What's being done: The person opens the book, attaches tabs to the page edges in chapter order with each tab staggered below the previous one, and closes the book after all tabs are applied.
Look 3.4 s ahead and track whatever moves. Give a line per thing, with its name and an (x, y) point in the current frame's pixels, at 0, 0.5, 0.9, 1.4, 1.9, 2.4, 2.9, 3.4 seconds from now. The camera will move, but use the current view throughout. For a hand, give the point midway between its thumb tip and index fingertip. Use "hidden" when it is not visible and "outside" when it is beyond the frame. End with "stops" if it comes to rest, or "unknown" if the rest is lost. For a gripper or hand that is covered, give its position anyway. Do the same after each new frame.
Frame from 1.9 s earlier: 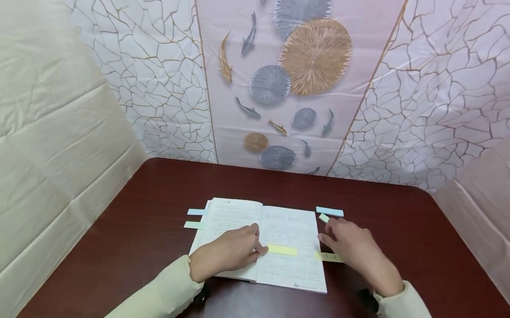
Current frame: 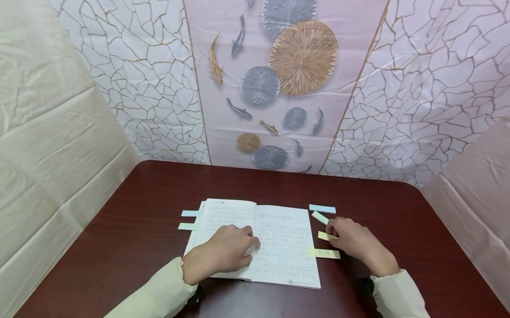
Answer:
illustrated children's book: (253, 243) (253, 243) (253, 243) (252, 241) (266, 240) (281, 238) (273, 238) hidden
left hand: (258, 249) (254, 259) (244, 269) (238, 253) (241, 234) (290, 251) (286, 262) unknown
right hand: (333, 237) (307, 227) (308, 230) (307, 230) (308, 228) (319, 220) (330, 214) unknown

